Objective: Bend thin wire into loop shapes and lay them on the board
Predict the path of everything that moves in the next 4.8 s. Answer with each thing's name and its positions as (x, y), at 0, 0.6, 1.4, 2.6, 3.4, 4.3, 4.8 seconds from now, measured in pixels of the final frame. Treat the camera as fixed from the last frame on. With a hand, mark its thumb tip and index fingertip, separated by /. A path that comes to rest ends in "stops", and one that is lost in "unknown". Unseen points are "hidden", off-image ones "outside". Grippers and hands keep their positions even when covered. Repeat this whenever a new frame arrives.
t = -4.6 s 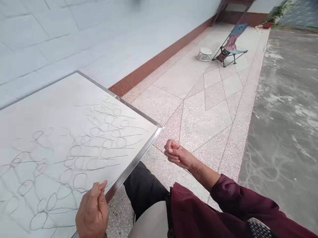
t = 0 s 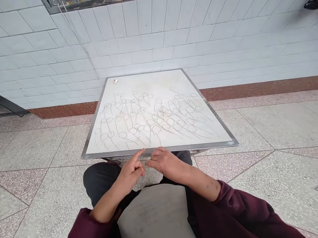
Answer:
thin looped wire: (144, 165) (142, 170) (142, 163) (141, 166) (142, 162) (142, 156) (140, 158)
left hand: (144, 167)/(144, 150) (143, 171)/(143, 154) (127, 175)/(135, 154) (136, 161)/(131, 148) (140, 163)/(132, 148) (141, 162)/(132, 148) (135, 160)/(127, 146)
right hand: (155, 164)/(148, 168) (151, 168)/(148, 173) (158, 160)/(152, 160) (146, 167)/(146, 171) (142, 159)/(145, 159) (146, 153)/(141, 151) (145, 155)/(139, 153)

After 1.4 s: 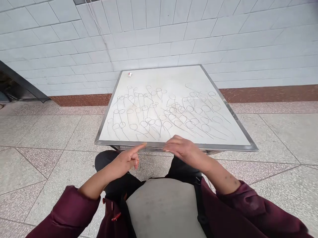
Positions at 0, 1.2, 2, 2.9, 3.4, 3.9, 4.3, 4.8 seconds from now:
thin looped wire: (152, 153) (152, 154) (152, 151) (152, 146) (151, 147) stops
left hand: (137, 161)/(145, 144) (147, 149)/(142, 137) (151, 151)/(144, 137) (151, 151)/(144, 137) (146, 148)/(139, 135) (147, 150)/(140, 137) stops
right hand: (168, 151)/(162, 151) (157, 155)/(155, 160) (153, 149)/(155, 149) (157, 143)/(152, 141) (156, 146)/(150, 143) (154, 145)/(149, 142) (154, 144)/(148, 144) (155, 142)/(149, 145)

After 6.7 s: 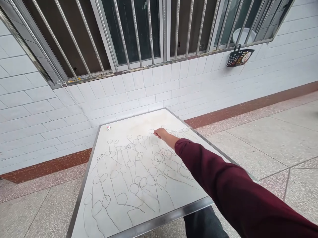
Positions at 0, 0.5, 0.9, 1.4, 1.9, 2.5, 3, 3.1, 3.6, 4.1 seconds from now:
thin looped wire: hidden (152, 137) (148, 136) (136, 182) (134, 195) (133, 218) (133, 217) (133, 218) (129, 220) (130, 227)
right hand: (153, 131)/(154, 131) (152, 134)/(153, 135) (149, 132)/(148, 134) (137, 175)/(137, 176) (136, 189)/(136, 187) (139, 219)/(134, 218) (142, 219)/(135, 220) (141, 219)/(135, 218) (138, 225)/(137, 226) (145, 236)/outside

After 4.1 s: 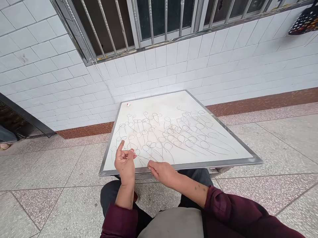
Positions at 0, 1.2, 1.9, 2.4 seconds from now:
thin looped wire: (142, 159) (155, 159) (155, 161) (155, 163)
left hand: (133, 148)/(123, 141) (155, 160)/(145, 148) (156, 161)/(146, 151) (158, 167)/(150, 154)
right hand: (151, 167)/(149, 169) (153, 153)/(153, 153) (153, 157)/(155, 157) (154, 156)/(156, 156)

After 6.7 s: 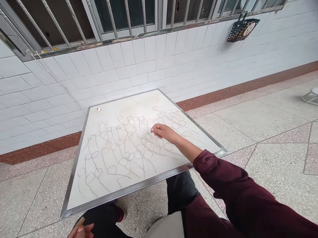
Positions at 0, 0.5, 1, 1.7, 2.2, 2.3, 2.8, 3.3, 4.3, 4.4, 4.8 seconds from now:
thin looped wire: (151, 132) (143, 180) (134, 195) (137, 196) (129, 211) (129, 210) (130, 217) (121, 220) (126, 217) stops
right hand: (151, 131)/(152, 133) (143, 179)/(146, 182) (139, 185)/(138, 189) (138, 185)/(139, 184) (134, 203)/(132, 203) (134, 202)/(133, 201) (134, 215)/(125, 198) (128, 225)/(125, 226) (133, 217)/(132, 225) (137, 211)/(136, 222) (142, 208)/(137, 218)

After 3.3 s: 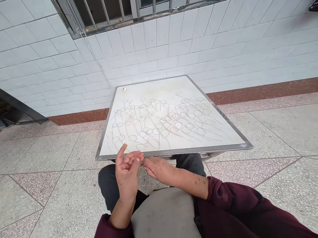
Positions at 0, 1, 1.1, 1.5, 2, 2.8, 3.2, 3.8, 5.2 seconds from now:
thin looped wire: (141, 162) (145, 160) (147, 160) (146, 161) (150, 162) hidden hidden (153, 156) (156, 157)
left hand: (139, 158)/(126, 146) (144, 164)/(146, 145) (143, 163)/(149, 144) (140, 165)/(150, 146) (131, 167)/(149, 148) (141, 161)/(161, 149) (143, 161)/(162, 149) (149, 154)/(137, 137) (155, 159)/(144, 146)
right hand: (145, 168)/(142, 169) (150, 162)/(149, 167) (152, 162)/(151, 168) (156, 161)/(151, 166) (165, 161)/(164, 167) (149, 160)/(151, 163) (151, 156)/(152, 160) (157, 149)/(158, 153) (156, 155)/(153, 153)

